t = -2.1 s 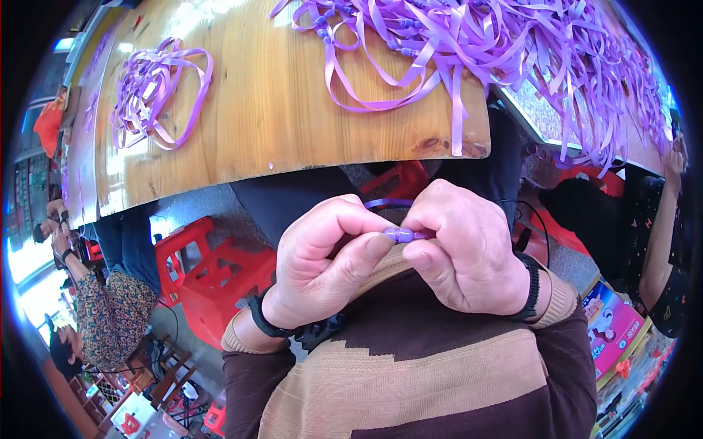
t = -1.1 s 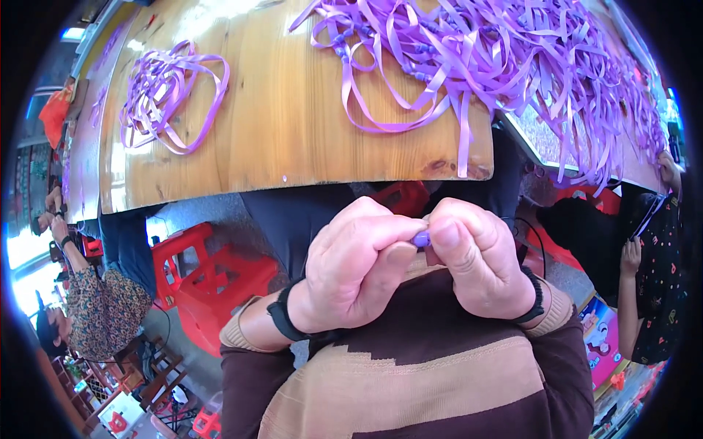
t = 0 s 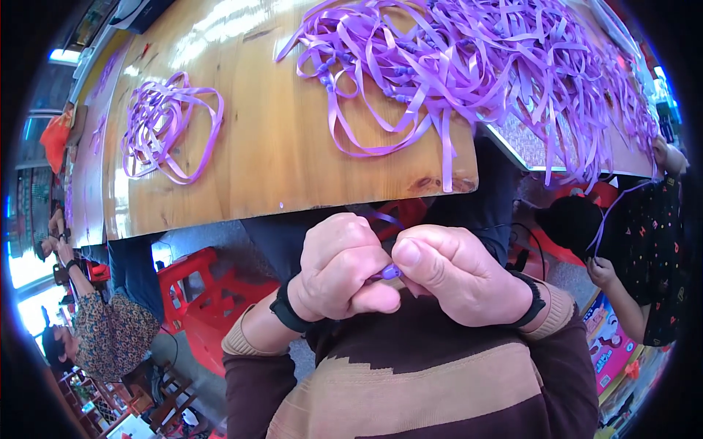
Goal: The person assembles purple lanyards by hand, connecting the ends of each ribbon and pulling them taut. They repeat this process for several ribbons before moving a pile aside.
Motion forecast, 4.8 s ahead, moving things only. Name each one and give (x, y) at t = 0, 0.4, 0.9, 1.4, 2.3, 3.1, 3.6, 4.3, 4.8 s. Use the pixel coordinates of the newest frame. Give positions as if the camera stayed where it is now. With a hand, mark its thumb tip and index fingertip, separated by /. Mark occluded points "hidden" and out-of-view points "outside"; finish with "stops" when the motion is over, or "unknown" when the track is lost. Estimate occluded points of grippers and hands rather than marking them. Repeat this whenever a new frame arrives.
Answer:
purple ribbon lanyard with clasp: (390, 270) (388, 270) (394, 266) (391, 251) (398, 257) (399, 247) (400, 240) (386, 245) (387, 239)
left hand: (408, 300)/(386, 259) (404, 282)/(385, 260) (400, 271)/(375, 255) (401, 266)/(385, 252) (414, 275)/(386, 261) (410, 265)/(392, 235) (391, 243)/(396, 241) (368, 256)/(382, 233) (391, 256)/(377, 231)
right hand: (407, 241)/(414, 286) (406, 245)/(415, 287) (404, 239)/(409, 281) (401, 228)/(408, 250) (404, 248)/(408, 256) (411, 235)/(415, 264) (413, 227)/(419, 243) (408, 221)/(410, 264) (416, 228)/(402, 251)

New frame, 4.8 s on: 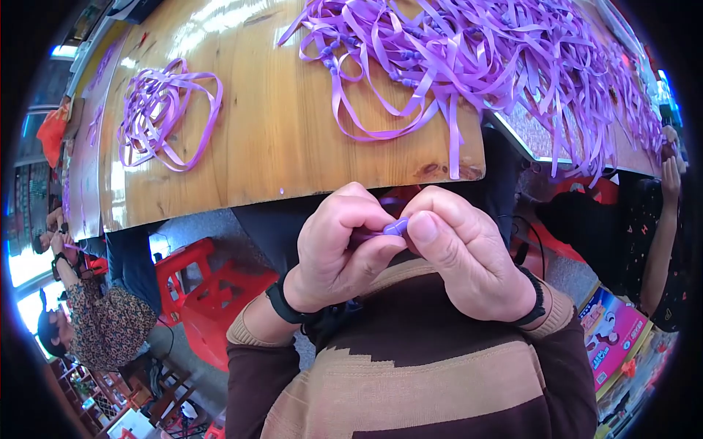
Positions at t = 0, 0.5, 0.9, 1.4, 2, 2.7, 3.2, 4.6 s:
purple ribbon lanyard with clasp: (393, 228) (386, 233) (390, 232) (384, 229) (380, 225) (384, 228) (382, 217) hidden
left hand: (397, 246)/(381, 221) (387, 249)/(371, 221) (379, 231)/(386, 240) (406, 241)/(384, 223) (338, 246)/(379, 224) (365, 234)/(376, 233) (375, 219)/(380, 228) (236, 144)/(232, 127)
right hand: (424, 217)/(408, 241) (409, 222)/(401, 242) (407, 219)/(410, 244) (403, 218)/(401, 254) (398, 192)/(410, 249) (404, 195)/(410, 255) (399, 203)/(403, 254) (476, 167)/(472, 193)

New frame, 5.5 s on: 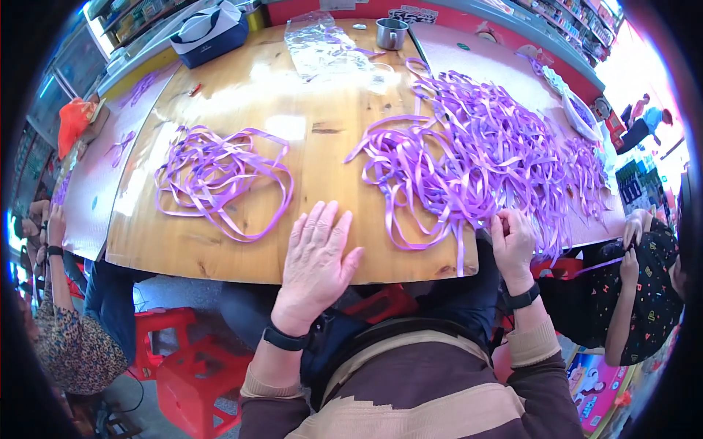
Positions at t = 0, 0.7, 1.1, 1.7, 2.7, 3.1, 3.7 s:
purple ribbon lanyard with beads: hidden hidden hidden hidden (494, 145) (492, 215) (469, 230)
left hand: (356, 250)/(346, 213) (355, 260)/(344, 221) (376, 259)/(378, 239) (420, 218)/(425, 210) (455, 112)/(448, 112) (486, 225)/(480, 209) (250, 271)/(244, 274)
right hand: (497, 217)/(502, 218) (494, 220)/(500, 221) (494, 218)/(500, 222) (497, 233)/(501, 235) (524, 221)/(519, 207) (504, 231)/(485, 205) (562, 207)/(547, 199)

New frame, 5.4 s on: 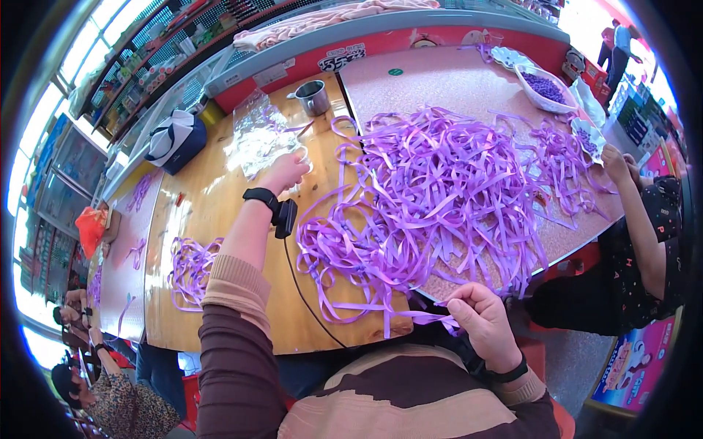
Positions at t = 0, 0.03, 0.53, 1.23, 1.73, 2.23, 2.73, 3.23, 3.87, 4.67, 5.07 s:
purple ribbon lanyard with beads: (434, 319) (436, 319) (411, 294) (382, 318) (377, 323) (376, 327) (370, 315) (368, 324) (376, 328) (386, 314) (372, 325)
left hand: (308, 167)/(305, 169) (308, 167)/(304, 169) (313, 224)/(321, 249) (363, 319)/(369, 325) (368, 333)/(368, 327) (368, 334)/(362, 335) (362, 331)/(364, 326) (362, 336)/(364, 335) (366, 345)/(366, 339) stops
right hand: (452, 302)/(450, 302) (452, 302)/(451, 302) (423, 284)/(418, 280) (380, 328)/(376, 314) (384, 330)/(382, 323) (387, 328)/(385, 320) (368, 337)/(364, 329) (375, 336)/(368, 324) (382, 337)/(375, 327) (384, 344)/(372, 340) (379, 345)/(371, 339)

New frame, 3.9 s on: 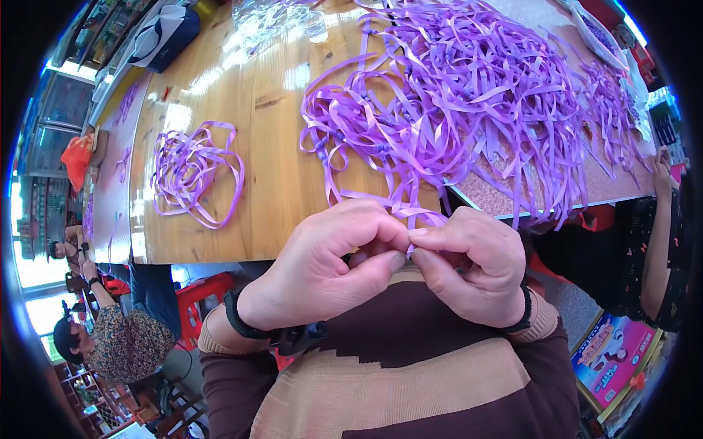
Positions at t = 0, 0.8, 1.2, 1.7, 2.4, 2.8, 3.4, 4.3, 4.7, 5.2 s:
purple ribbon lanyard with beads: (413, 236) (432, 216) (408, 231) (420, 226) (425, 227) (436, 238) (431, 229) (416, 256) stops
left hand: (395, 259)/(396, 250) (395, 258)/(399, 252) (393, 265)/(394, 249) (397, 261)/(398, 244) (405, 249)/(409, 235) (417, 244)/(428, 233) (402, 252)/(405, 245) (378, 256)/(398, 243) (375, 248)/(394, 248) (395, 276)/(403, 263)
right hand: (421, 250)/(416, 235) (420, 261)/(413, 255) (414, 261)/(409, 253) (428, 258)/(410, 248) (431, 240)/(432, 234) (441, 239)/(451, 237) (434, 250)/(433, 241) unknown

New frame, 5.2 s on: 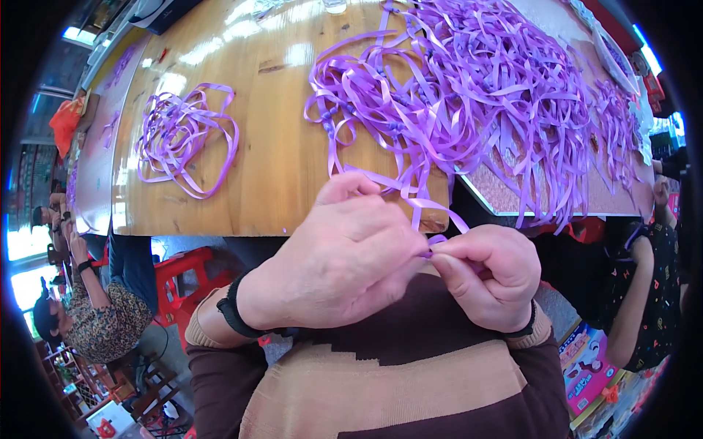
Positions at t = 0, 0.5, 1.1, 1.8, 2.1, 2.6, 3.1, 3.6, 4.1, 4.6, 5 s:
purple ribbon lanyard with beads: (435, 239) (398, 204) (450, 209) (449, 196) (455, 218) (363, 203) (411, 176) (460, 187) (505, 197) (495, 200) (440, 176)
left hand: (406, 264)/(418, 251) (302, 224)/(312, 224) (431, 263)/(449, 243) (435, 271)/(443, 226) (408, 279)/(418, 275) (268, 246)/(285, 249) (394, 225)/(386, 222) outside (336, 2)/(331, 3) (397, 74)/(392, 93) (435, 211)/(417, 237)
right hand: (433, 262)/(441, 253) (460, 236)/(459, 196) (518, 223)/(491, 173) (490, 216)/(493, 173) (509, 202)/(515, 171) (517, 142)/(522, 119) (410, 230)/(399, 189) (473, 214)/(474, 207) (515, 219)/(512, 207) (508, 217)/(501, 204) (440, 231)/(441, 221)

